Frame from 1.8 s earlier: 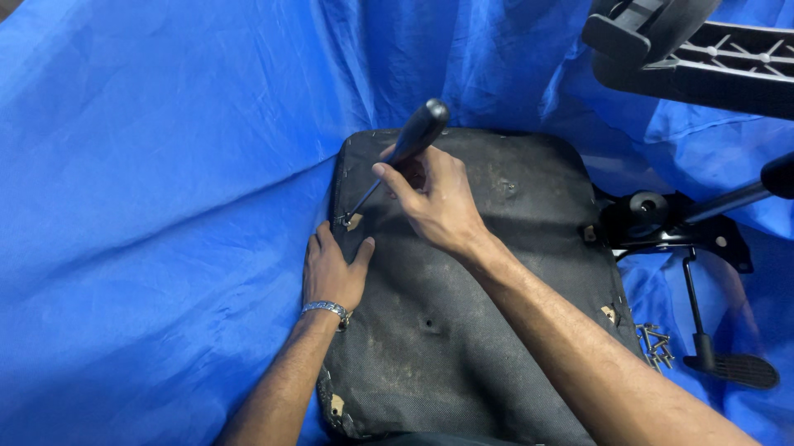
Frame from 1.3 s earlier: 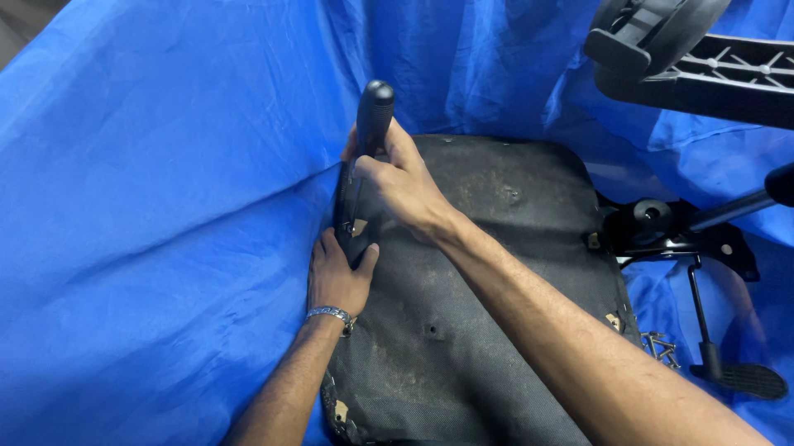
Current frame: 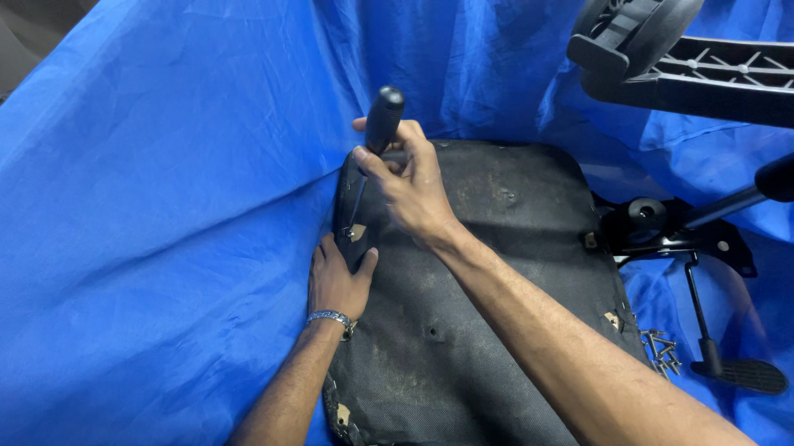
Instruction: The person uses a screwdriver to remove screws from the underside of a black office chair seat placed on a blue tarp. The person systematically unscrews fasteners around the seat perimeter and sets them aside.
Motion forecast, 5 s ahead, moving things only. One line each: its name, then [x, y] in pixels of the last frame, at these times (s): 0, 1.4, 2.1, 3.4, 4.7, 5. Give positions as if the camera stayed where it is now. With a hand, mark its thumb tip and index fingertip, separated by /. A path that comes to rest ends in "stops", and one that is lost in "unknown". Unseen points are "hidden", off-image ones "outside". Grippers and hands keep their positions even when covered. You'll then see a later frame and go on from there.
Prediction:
left hand: [375, 252]/[330, 234] [357, 252]/[342, 224] [358, 252]/[341, 226] [360, 252]/[345, 226] [363, 207]/[351, 209] [360, 210]/[349, 204]
right hand: [355, 152]/[359, 130] [371, 142]/[361, 127] [359, 152]/[349, 133] [354, 155]/[358, 145] [343, 161]/[363, 131] [349, 162]/[365, 145]

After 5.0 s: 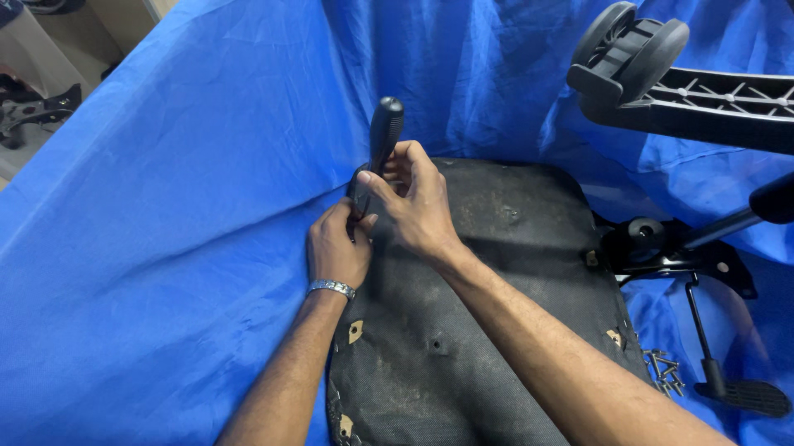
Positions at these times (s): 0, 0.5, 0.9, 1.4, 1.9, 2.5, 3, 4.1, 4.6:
black-handled screwdriver: [377, 161] [370, 138] [349, 155] [360, 144] [368, 147] [345, 143] [355, 132] [375, 146] [344, 136]
left hand: [370, 219]/[359, 214] [380, 136]/[359, 95] [382, 138]/[354, 132] [396, 109]/[388, 144] [401, 134]/[365, 139] [385, 105]/[371, 145] [373, 102]/[358, 135] [393, 103]/[383, 135] [370, 107]/[369, 129]
right hand: [362, 173]/[377, 158] [365, 175]/[361, 163] [396, 281]/[421, 220] [408, 286]/[430, 240] stops

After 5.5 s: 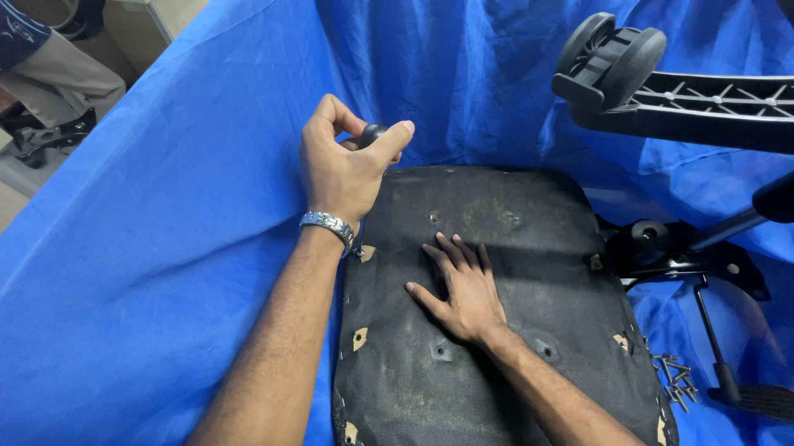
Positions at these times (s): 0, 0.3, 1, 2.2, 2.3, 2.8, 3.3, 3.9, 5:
black-handled screwdriver: [370, 144] [349, 142] [367, 144] [355, 146] [343, 149] [361, 164] [355, 147] [376, 156] [376, 157]
left hand: [403, 122]/[363, 135] [390, 106]/[378, 144] [395, 126]/[358, 146] [389, 121]/[353, 136] [382, 120]/[358, 135] [350, 99]/[381, 131] [394, 117]/[360, 132] [368, 106]/[392, 136] [376, 105]/[383, 127]

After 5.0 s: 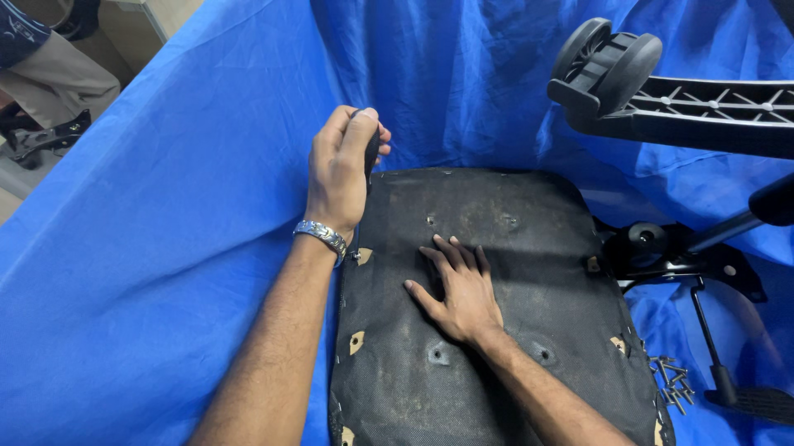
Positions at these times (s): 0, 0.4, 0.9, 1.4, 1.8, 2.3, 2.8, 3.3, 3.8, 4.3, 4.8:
black-handled screwdriver: [371, 161] [350, 150] [365, 170] [354, 148] [359, 165] [369, 134] [357, 165] [351, 175] [334, 129] [331, 141] [328, 145]
left hand: [370, 110]/[378, 131] [387, 124]/[366, 133] [358, 103]/[384, 136] [396, 120]/[369, 135] [355, 97]/[377, 132] [398, 108]/[362, 131] [392, 131]/[347, 155] [324, 101]/[355, 154] [298, 55]/[335, 120] [294, 69]/[332, 128] [287, 70]/[327, 130]

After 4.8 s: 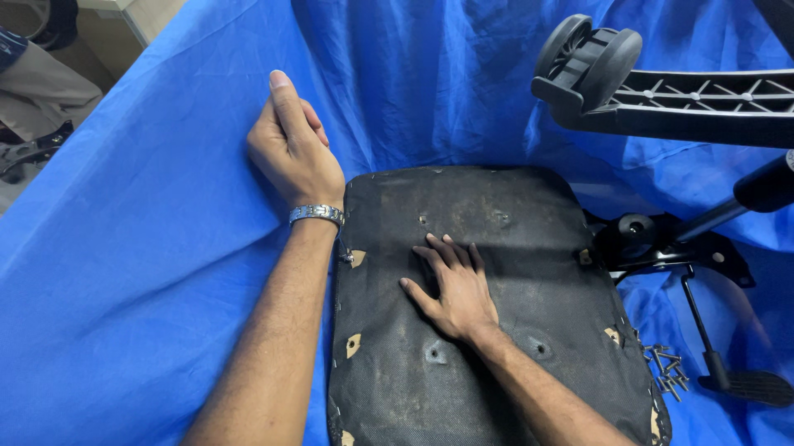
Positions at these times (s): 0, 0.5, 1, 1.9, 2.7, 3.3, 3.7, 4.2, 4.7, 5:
black-handled screwdriver: [315, 149] [327, 145] [352, 145] [346, 145] [355, 179] [345, 169] [320, 180] [440, 264] [445, 323] [479, 309]
small metal screw: [346, 258] [347, 258] [349, 255] [350, 252] [353, 251] [352, 254] [355, 259] [358, 259] [358, 259] [364, 270]
left hand: [270, 75]/[313, 134] [294, 91]/[330, 124] [333, 99]/[354, 120] [378, 113]/[344, 128] [352, 117]/[354, 133] [369, 139]/[335, 153] [356, 140]/[344, 179] [455, 277]/[443, 254] [430, 314]/[426, 298] [367, 276]/[360, 265]
right hand: [403, 285]/[421, 247] [403, 285]/[421, 248] [403, 284]/[421, 247] [402, 279]/[418, 244] [401, 281]/[417, 246] [402, 280]/[418, 245] [402, 281]/[419, 246] [444, 240]/[438, 249] [483, 322]/[468, 326] [519, 303]/[503, 309]

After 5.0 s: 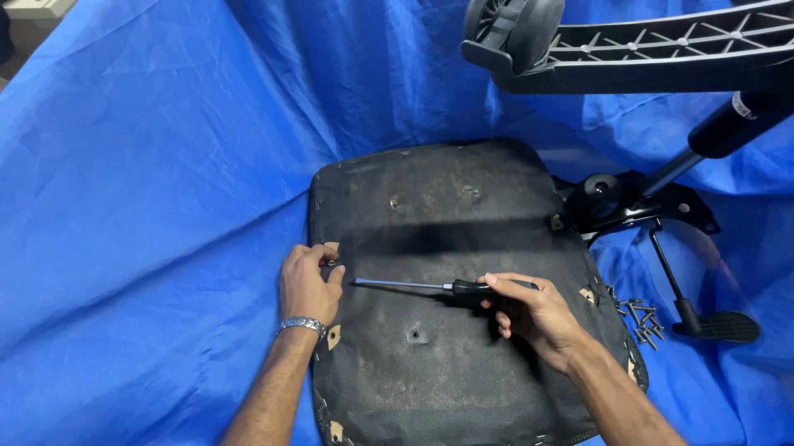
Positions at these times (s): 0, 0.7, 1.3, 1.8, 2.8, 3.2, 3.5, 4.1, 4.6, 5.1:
black-handled screwdriver: [454, 287] [529, 306] [512, 310] [628, 325] [594, 283] [587, 284] [583, 294] [577, 316] [496, 298] [488, 299]
small metal screw: [334, 263] [413, 279] [450, 275] [599, 266] hidden hidden hidden hidden hidden hidden
left hand: [341, 267]/[333, 257] [409, 276]/[408, 269] [439, 281]/[425, 270] [418, 313]/[390, 257] [418, 312]/[391, 257] [406, 319]/[392, 268] [391, 335]/[380, 287] [392, 343]/[384, 294] [390, 339]/[381, 291] [377, 322]/[371, 304]
right hand: [492, 278]/[478, 284] [492, 244]/[513, 266] [460, 270]/[463, 274] [604, 274]/[604, 270] [568, 270]/[592, 264] [569, 280]/[590, 263] [566, 296]/[579, 272] [517, 305]/[553, 290] [439, 305]/[448, 267] [595, 365]/[580, 355]

